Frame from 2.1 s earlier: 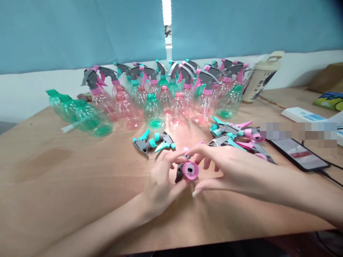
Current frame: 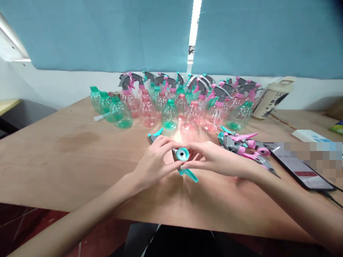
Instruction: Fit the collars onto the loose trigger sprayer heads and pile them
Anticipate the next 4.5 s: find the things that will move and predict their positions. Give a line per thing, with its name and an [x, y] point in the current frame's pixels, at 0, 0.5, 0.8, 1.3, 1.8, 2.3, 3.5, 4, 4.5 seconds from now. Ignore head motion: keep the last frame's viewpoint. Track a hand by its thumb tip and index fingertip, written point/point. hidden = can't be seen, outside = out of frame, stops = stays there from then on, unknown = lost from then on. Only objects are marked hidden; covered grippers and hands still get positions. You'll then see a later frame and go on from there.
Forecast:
teal and grey trigger sprayer head: [182, 157] [178, 146] [178, 148] [175, 146] [173, 146] [175, 148] [178, 154] [180, 153] [178, 148]
left hand: [184, 161]/[184, 149] [180, 150]/[179, 138] [180, 150]/[181, 141] [178, 151]/[176, 145] [180, 154]/[174, 145] [178, 153]/[176, 148] [182, 159]/[180, 158] [181, 155]/[181, 156] [181, 155]/[180, 149]
right hand: [185, 167]/[180, 158] [178, 151]/[176, 147] [187, 142]/[184, 138] [186, 155]/[181, 148] [179, 173]/[177, 161] [177, 160]/[171, 147] [186, 157]/[184, 160] [188, 152]/[183, 154] [188, 137]/[189, 145]

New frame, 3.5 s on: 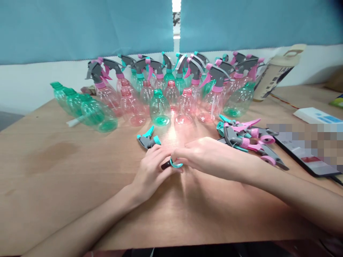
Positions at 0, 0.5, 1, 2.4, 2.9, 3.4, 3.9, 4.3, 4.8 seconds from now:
teal and grey trigger sprayer head: [173, 163] [176, 161] [172, 156] [171, 163] [173, 160] [174, 163] [177, 167] [175, 165] [175, 163]
left hand: [179, 165]/[177, 164] [178, 163]/[178, 162] [178, 162]/[176, 155] [180, 165]/[176, 159] [182, 167]/[178, 155] [183, 169]/[179, 156] [185, 179]/[181, 163] [184, 175]/[182, 162] [185, 175]/[182, 156]
right hand: [184, 163]/[181, 167] [185, 157]/[180, 159] [183, 145]/[186, 154] [169, 158]/[180, 157] [175, 148]/[180, 150] [185, 159]/[176, 156] [188, 166]/[174, 154] [186, 167]/[168, 152] [187, 163]/[177, 154]

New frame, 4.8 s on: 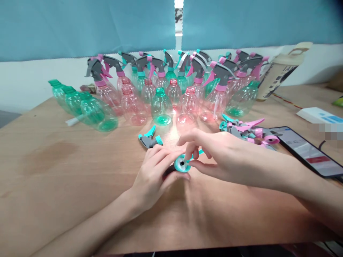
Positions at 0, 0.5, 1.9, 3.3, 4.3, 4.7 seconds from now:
teal and grey trigger sprayer head: [181, 164] [179, 164] [249, 140] [265, 150] stops
teal and grey trigger sprayer head: [148, 141] [148, 141] [148, 141] [152, 140] [178, 156] [179, 158]
left hand: [190, 176]/[186, 157] [189, 174]/[184, 156] [260, 150]/[258, 135] [159, 146]/[157, 136] [182, 168]/[190, 158] [184, 167]/[183, 157]
right hand: [193, 164]/[183, 154] [189, 165]/[175, 154] [333, 180]/[316, 169] [210, 192]/[204, 167] [189, 168]/[181, 161] [196, 168]/[194, 159]

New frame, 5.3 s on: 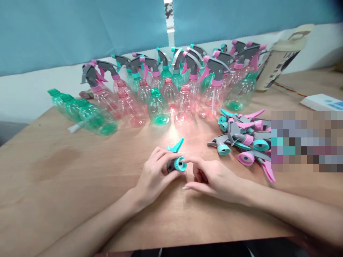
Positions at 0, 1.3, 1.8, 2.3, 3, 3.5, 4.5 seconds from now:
teal and grey trigger sprayer head: [177, 161] [185, 167] [186, 169] [182, 168] [184, 170] [180, 161] [183, 163]
left hand: [181, 169]/[183, 158] [187, 178]/[191, 169] [187, 178]/[190, 172] [188, 178]/[191, 173] [190, 185]/[195, 176] [184, 173]/[187, 161] [187, 175]/[192, 164]
right hand: [186, 188]/[182, 164] [190, 193]/[184, 170] [189, 193]/[183, 171] [191, 181]/[185, 176] [194, 179]/[191, 178] [195, 174]/[191, 173] [198, 157]/[194, 164]

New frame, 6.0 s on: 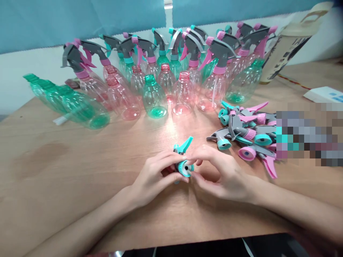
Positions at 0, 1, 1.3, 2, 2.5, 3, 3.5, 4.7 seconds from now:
teal and grey trigger sprayer head: [183, 163] [186, 165] [186, 165] [184, 163] [186, 166] [187, 168] [186, 165] [204, 127]
left hand: [188, 177]/[191, 166] [193, 178]/[193, 173] [193, 178]/[191, 176] [187, 176]/[192, 166] [192, 180]/[193, 169] [191, 179]/[196, 168] [192, 179]/[195, 164] [206, 139]/[217, 130]
right hand: [196, 173]/[186, 162] [199, 171]/[186, 165] [196, 170]/[186, 164] [199, 170]/[188, 162] [196, 173]/[190, 168] [195, 175]/[206, 175] [196, 170]/[202, 168] [255, 180]/[251, 177]

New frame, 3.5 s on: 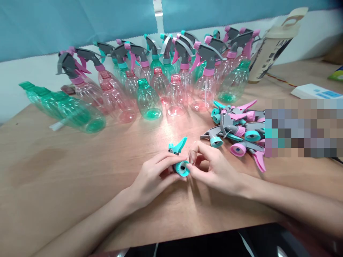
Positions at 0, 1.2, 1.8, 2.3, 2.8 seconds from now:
teal and grey trigger sprayer head: [180, 163] [196, 127] [208, 119] [209, 117] [206, 118]
left hand: [185, 176]/[188, 162] [197, 138]/[207, 129] [206, 125]/[216, 117] [223, 126]/[222, 115] [232, 149]/[241, 145]
right hand: [189, 168]/[194, 165] [243, 174]/[239, 171] [290, 144]/[286, 140] [236, 118]/[236, 112] [232, 121]/[230, 116]

